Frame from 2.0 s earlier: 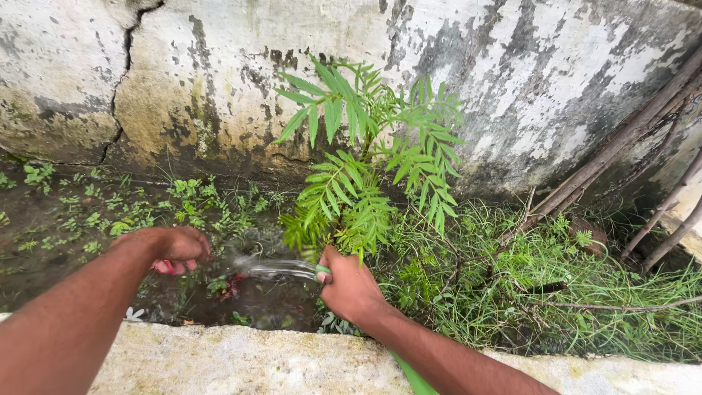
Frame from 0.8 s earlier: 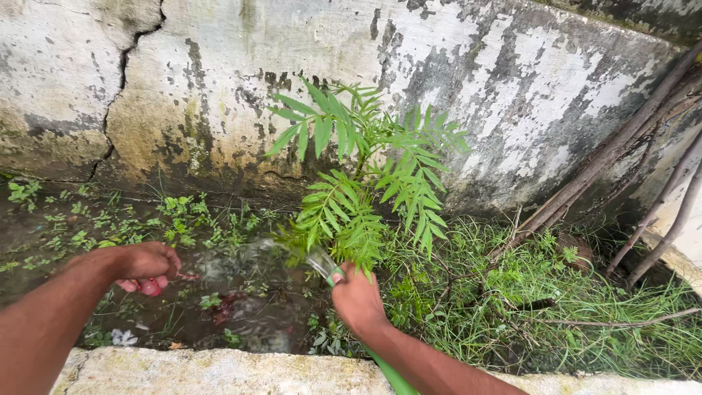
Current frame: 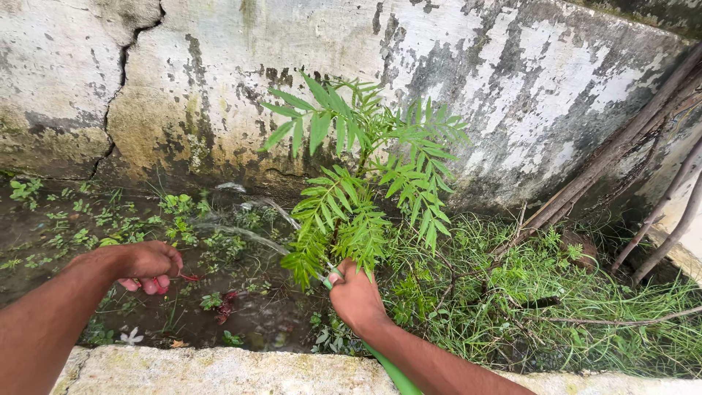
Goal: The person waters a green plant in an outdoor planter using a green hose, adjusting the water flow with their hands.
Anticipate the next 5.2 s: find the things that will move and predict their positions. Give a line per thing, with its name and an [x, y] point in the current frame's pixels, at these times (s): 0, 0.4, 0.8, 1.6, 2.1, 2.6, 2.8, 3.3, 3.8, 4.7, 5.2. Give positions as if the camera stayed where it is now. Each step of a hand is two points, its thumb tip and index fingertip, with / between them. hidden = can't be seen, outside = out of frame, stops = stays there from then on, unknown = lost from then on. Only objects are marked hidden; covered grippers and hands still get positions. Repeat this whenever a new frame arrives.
green garden hose: [395, 374] [399, 374] [403, 377] [407, 385] [408, 384] [422, 394] outside [423, 394] [422, 393] stops
right hand: [336, 275]/[339, 275] [329, 278]/[333, 278] [327, 279]/[333, 283] [320, 284]/[326, 290] [320, 285]/[326, 293] [319, 288]/[325, 297] [318, 287]/[323, 296] [316, 288]/[324, 296] [314, 290]/[323, 297] stops

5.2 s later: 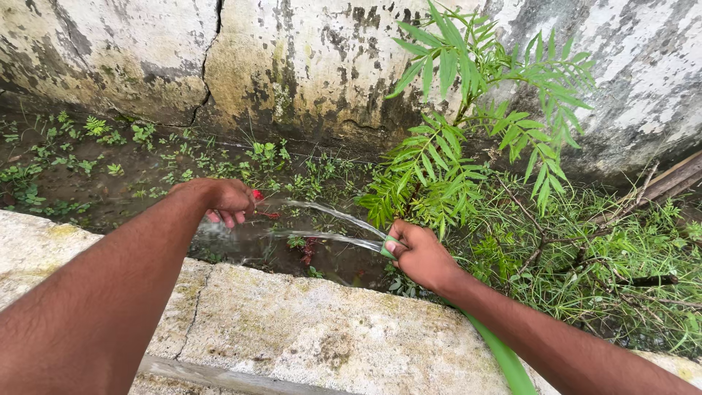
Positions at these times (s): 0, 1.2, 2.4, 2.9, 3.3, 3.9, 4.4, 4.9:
green garden hose: [495, 346] [500, 352] [486, 339] [487, 336] [482, 335] [494, 348] [486, 334] [490, 343]
left hand: [250, 212]/[251, 209] [238, 209]/[244, 211] [187, 222]/[192, 225] stops
right hand: [385, 242]/[394, 251] [379, 247]/[387, 255] [381, 250]/[389, 257] [390, 238]/[396, 248] [392, 236]/[397, 244] [376, 253]/[384, 258] [391, 240]/[395, 248] [377, 252]/[385, 258]

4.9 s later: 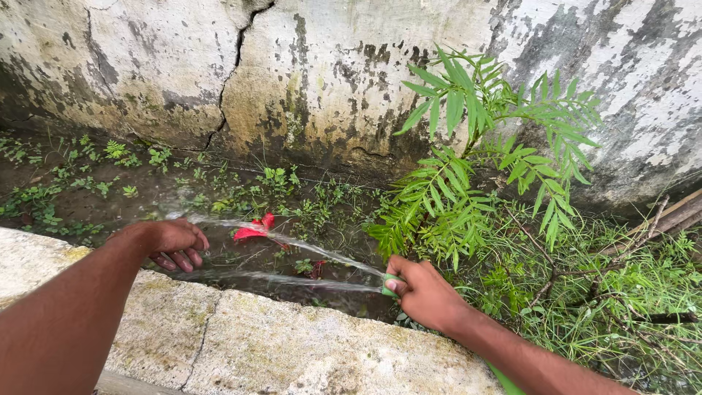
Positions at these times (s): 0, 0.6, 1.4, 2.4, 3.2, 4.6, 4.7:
green garden hose: [503, 380] [508, 382] [505, 377] [505, 374] [507, 374] [445, 323] [446, 320]
left hand: [197, 243]/[205, 248] [201, 246]/[204, 254] [199, 243]/[205, 249] [204, 251]/[221, 242] [272, 268]/[283, 262] [287, 301]/[296, 304] [284, 298]/[296, 303]
right hand: [388, 280]/[395, 286] [391, 276]/[398, 282] [399, 266]/[405, 276] [409, 261]/[412, 268] [401, 268]/[405, 278] [402, 265]/[398, 277] [402, 262]/[396, 276]

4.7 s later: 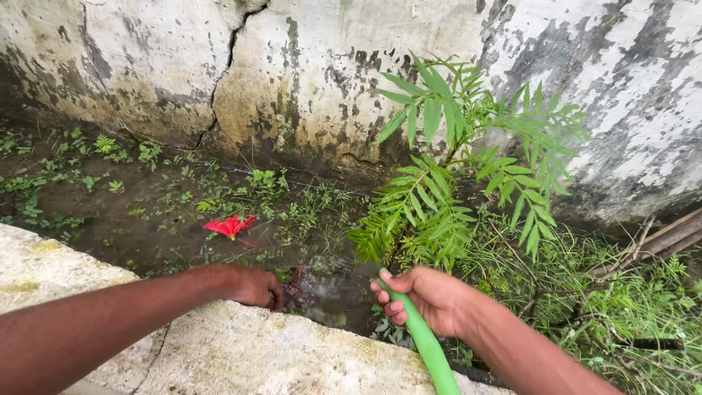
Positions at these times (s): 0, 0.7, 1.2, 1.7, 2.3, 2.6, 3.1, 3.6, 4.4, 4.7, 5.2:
green garden hose: [423, 336] [423, 354] [427, 364] [428, 363] [429, 365] [430, 366] [431, 367] [432, 367] [431, 367] [433, 370] [435, 374]
left hand: [263, 305]/[276, 310] [268, 306]/[281, 310] [272, 304]/[281, 307] [278, 306]/[280, 306] [277, 305]/[278, 307] [278, 306]/[277, 307] [280, 305]/[280, 309] [257, 287]/[266, 286] [246, 246]/[258, 252] [246, 247]/[251, 252] [250, 262]/[254, 259]
right hand: [383, 274]/[375, 288] [371, 278]/[365, 300] [369, 279]/[364, 300] [360, 283]/[359, 307] [361, 285]/[358, 310] [357, 288]/[357, 312] [361, 286]/[360, 311] [362, 290]/[360, 315] [360, 293]/[359, 318] [359, 299]/[361, 322] [364, 295]/[365, 317]

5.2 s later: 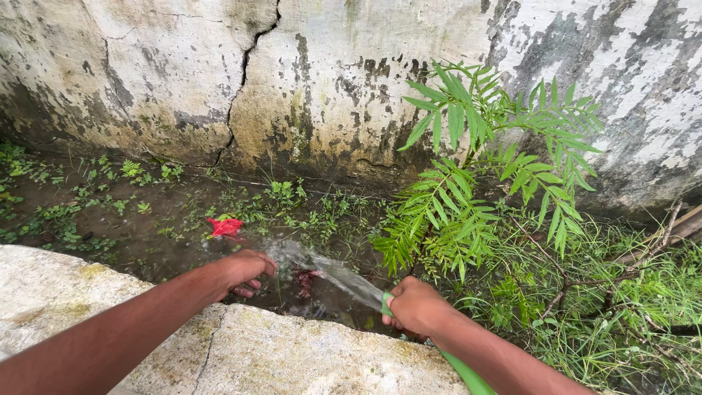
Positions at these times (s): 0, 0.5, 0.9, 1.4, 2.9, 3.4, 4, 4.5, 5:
green garden hose: [464, 372] [463, 375] [464, 375] [464, 374] [469, 382] [474, 385] [465, 374] [462, 367] [461, 369]
left hand: [272, 272]/[275, 269] [274, 276]/[278, 275] [264, 260]/[271, 262] [266, 261]/[273, 260] [244, 242]/[257, 252] [213, 229]/[192, 236] [204, 226]/[178, 238] [210, 228]/[189, 237] [211, 228]/[192, 238]
right hand: [386, 298]/[389, 319] [391, 284]/[389, 306] [391, 283]/[390, 306] [386, 289]/[386, 311] [383, 292]/[384, 310] stops

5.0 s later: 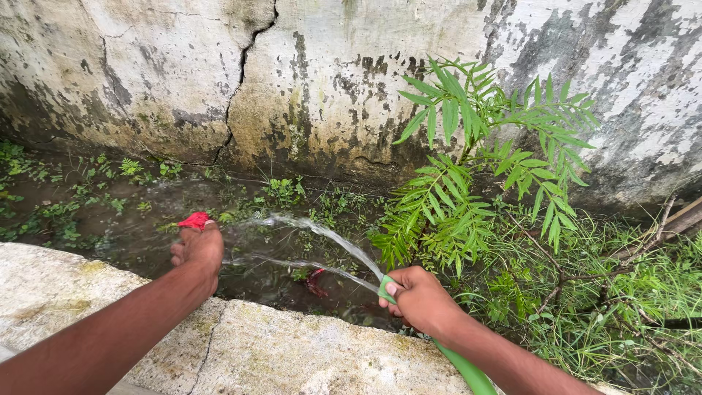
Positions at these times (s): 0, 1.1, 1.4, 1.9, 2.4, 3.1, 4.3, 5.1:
green garden hose: [462, 365] [464, 366] [465, 369] [473, 365] [473, 368] [479, 377] [482, 381] [487, 384]
left hand: [212, 225]/[193, 235] [263, 240]/[268, 255] [267, 238]/[268, 254] [287, 302]/[288, 303] [255, 288]/[266, 261] [292, 270]/[297, 268] [256, 249]/[246, 255] [266, 277]/[264, 274]
right hand: [385, 283]/[382, 304] [388, 283]/[385, 305] [389, 281]/[388, 301] [396, 287]/[394, 296] [394, 292]/[393, 305] [394, 293]/[396, 311] [392, 295]/[396, 310] [392, 292]/[390, 306]

